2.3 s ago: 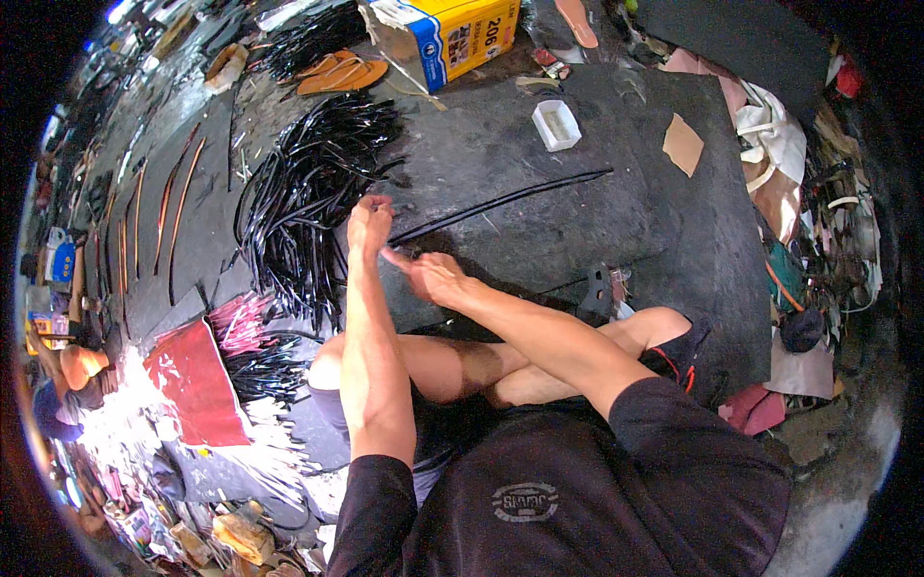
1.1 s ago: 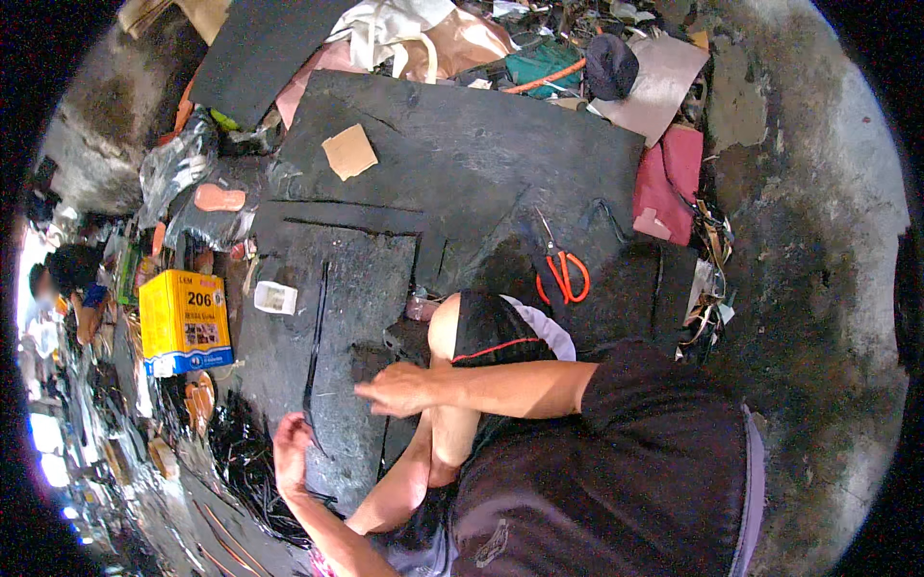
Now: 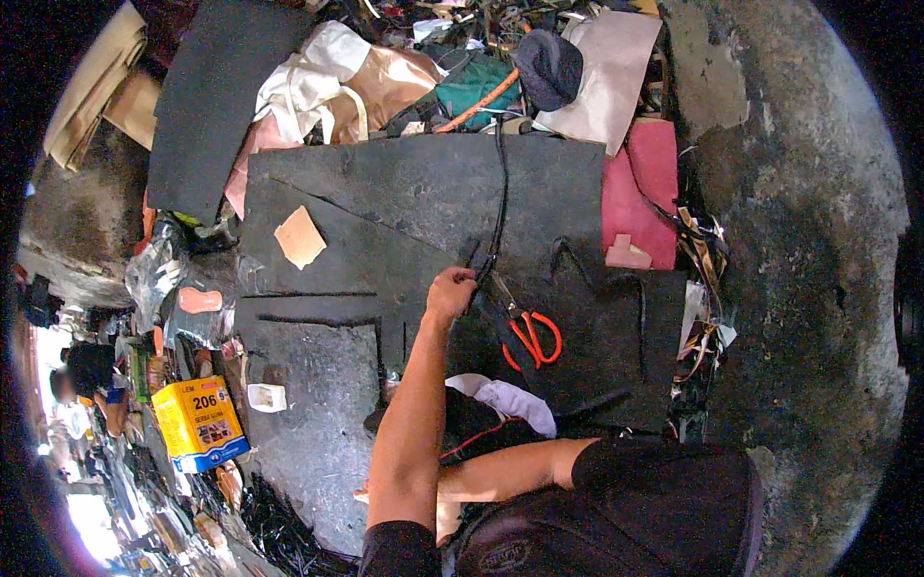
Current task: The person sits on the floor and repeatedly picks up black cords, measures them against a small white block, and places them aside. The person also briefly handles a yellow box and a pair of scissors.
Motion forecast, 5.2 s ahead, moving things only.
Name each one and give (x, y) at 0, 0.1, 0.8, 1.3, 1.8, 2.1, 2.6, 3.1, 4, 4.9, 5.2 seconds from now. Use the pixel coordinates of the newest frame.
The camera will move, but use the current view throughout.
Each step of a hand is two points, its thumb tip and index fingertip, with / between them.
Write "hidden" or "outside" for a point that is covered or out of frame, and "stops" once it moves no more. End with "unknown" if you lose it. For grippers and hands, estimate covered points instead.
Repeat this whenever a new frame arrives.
long black strap: (502, 205) (500, 209) (473, 246) stops
long black strap: hidden hidden hidden hidden hidden outside (310, 555) (329, 519) (319, 422) stops
left hand: (471, 282)/(469, 275) (471, 293)/(466, 284) (316, 478)/(322, 474) (313, 554)/(316, 549) (287, 558)/(289, 560) outside (309, 561)/(309, 554) (325, 547)/(328, 543) (329, 481)/(331, 480) stops
right hand: (380, 514)/(366, 502) (381, 515)/(367, 504) (395, 501)/(380, 485) (343, 488)/(313, 468) (349, 450)/(338, 429) (351, 456)/(339, 436) (305, 551)/(283, 539) (337, 492)/(321, 486) (311, 364)/(296, 350) (277, 417)/(270, 384) (282, 409)/(280, 386)

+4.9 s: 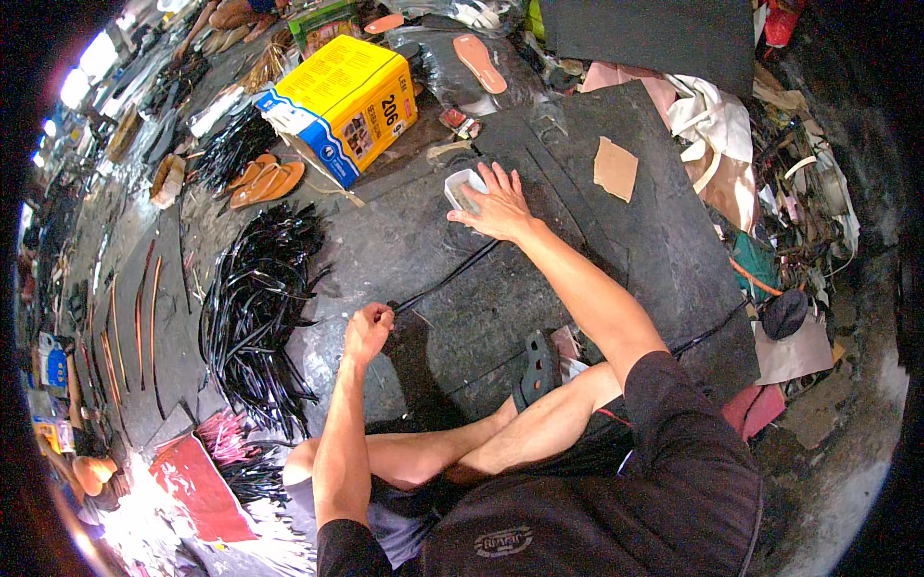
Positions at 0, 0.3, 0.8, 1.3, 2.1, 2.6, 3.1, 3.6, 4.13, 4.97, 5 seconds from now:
right hand: (451, 219)/(466, 190) (464, 221)/(478, 205) (528, 247)/(519, 223) (525, 248)/(520, 224) (502, 223)/(498, 199) (451, 311)/(432, 284) (476, 234)/(485, 194) (457, 226)/(469, 192) (456, 219)/(471, 193) (452, 316)/(441, 284) (442, 323)/(430, 293)

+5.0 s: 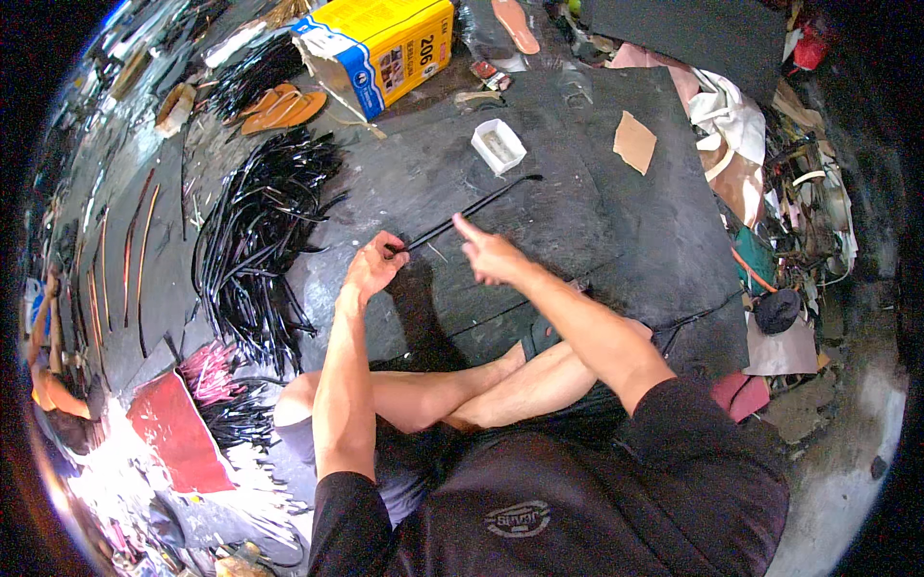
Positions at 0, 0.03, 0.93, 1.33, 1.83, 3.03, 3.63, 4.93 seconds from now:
long black strap: (468, 212) (466, 213) (453, 216) (449, 220) (448, 219) (439, 221) (680, 170) (713, 326)
left hand: (400, 257)/(395, 247) (398, 258)/(394, 248) (381, 267)/(378, 258) (381, 264)/(380, 257) (368, 270)/(372, 263) (348, 275)/(344, 263) (627, 133)/(620, 108) (531, 226)/(527, 215)
right hand: (464, 251)/(456, 220) (453, 257)/(443, 226) (482, 167)/(499, 141) (484, 159)/(503, 162) (407, 287)/(393, 252) (477, 269)/(488, 231) (406, 316)/(411, 272) (403, 333)/(402, 290)

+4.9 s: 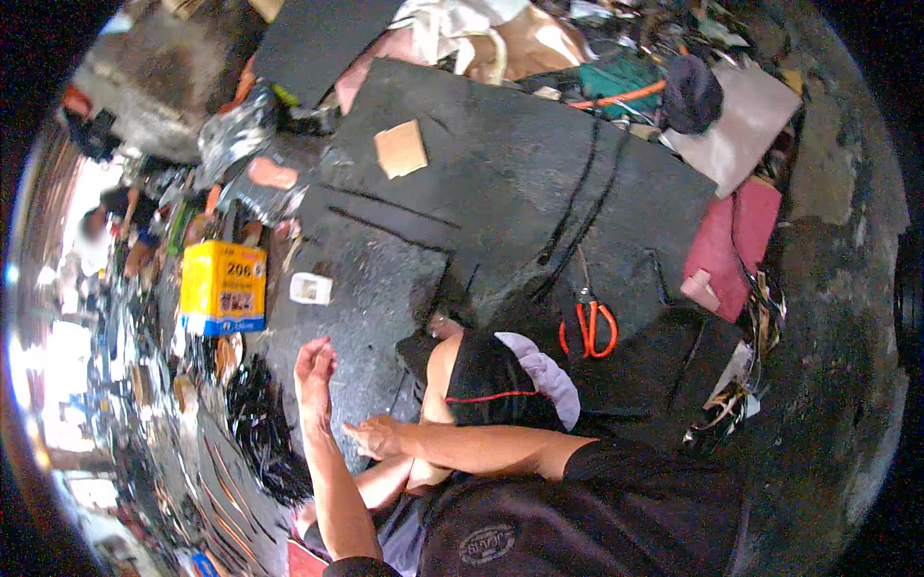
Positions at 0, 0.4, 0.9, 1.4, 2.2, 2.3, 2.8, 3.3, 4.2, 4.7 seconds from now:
left hand: (328, 348)/(327, 340) (325, 439)/(325, 437) (360, 467)/(357, 460) (365, 572)/(356, 564) outside outside (253, 576)/outside (295, 562)/(294, 556) (356, 446)/(361, 443) (344, 455)/(347, 451)
right hand: (362, 448)/(342, 423) (350, 432)/(327, 393) (523, 295)/(527, 267) (517, 347)/(517, 326) (517, 299)/(518, 282) (518, 284)/(518, 269) (372, 234)/(370, 239) (633, 295)/(638, 249) (392, 441)/(372, 412) (383, 428)/(366, 394)

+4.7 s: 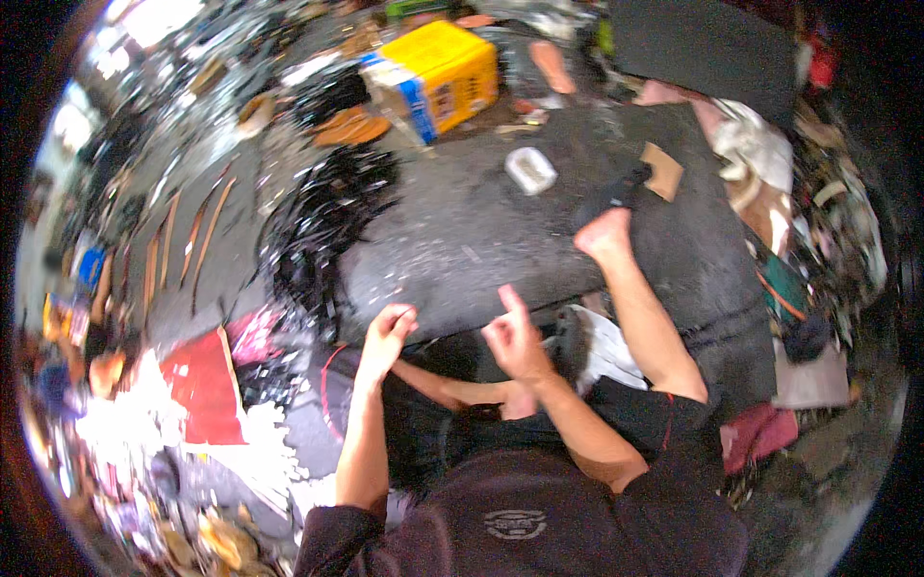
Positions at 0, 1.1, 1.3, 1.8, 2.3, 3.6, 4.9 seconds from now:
left hand: (412, 315)/(414, 314) (285, 232)/(276, 228) (275, 218)/(267, 219) (288, 226)/(282, 224) (296, 169)/(288, 179) (393, 310)/(400, 300) (410, 276)/(415, 267)
right hand: (490, 331)/(507, 291) (530, 318)/(551, 285) (529, 320)/(549, 286) (527, 320)/(547, 286) (522, 318)/(540, 286) (395, 294)/(409, 243) (524, 196)/(536, 169)

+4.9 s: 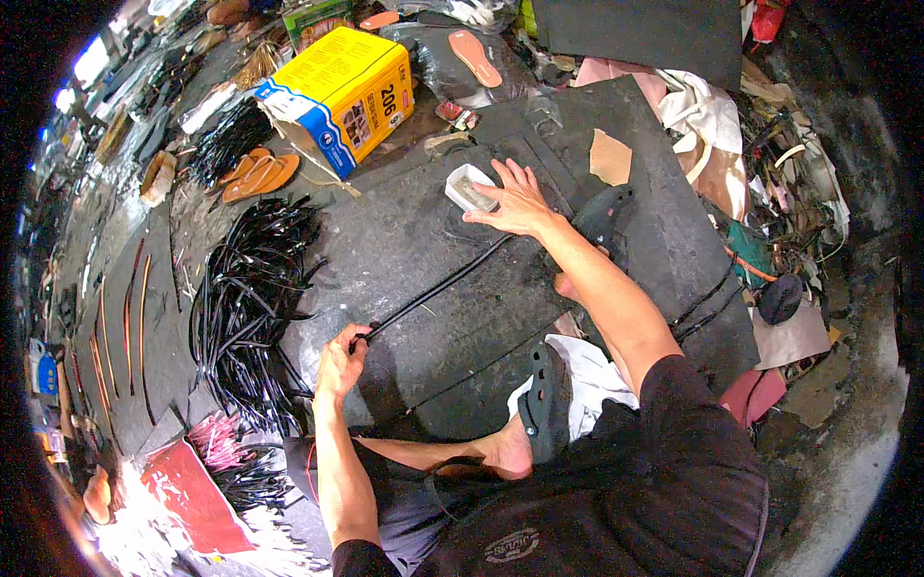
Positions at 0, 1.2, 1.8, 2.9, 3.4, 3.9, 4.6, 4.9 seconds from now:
left hand: (361, 343)/(365, 331) (350, 341)/(357, 330) (352, 346)/(358, 334) (350, 345)/(358, 333) (350, 341)/(354, 332) (350, 346)/(349, 339) (350, 353)/(353, 338) (346, 355)/(346, 341)
right hand: (470, 222)/(477, 186) (508, 263)/(506, 233) (499, 233)/(512, 213) (508, 257)/(503, 229) (421, 335)/(408, 307) (479, 227)/(488, 192) (462, 275)/(459, 250) (399, 346)/(384, 314)

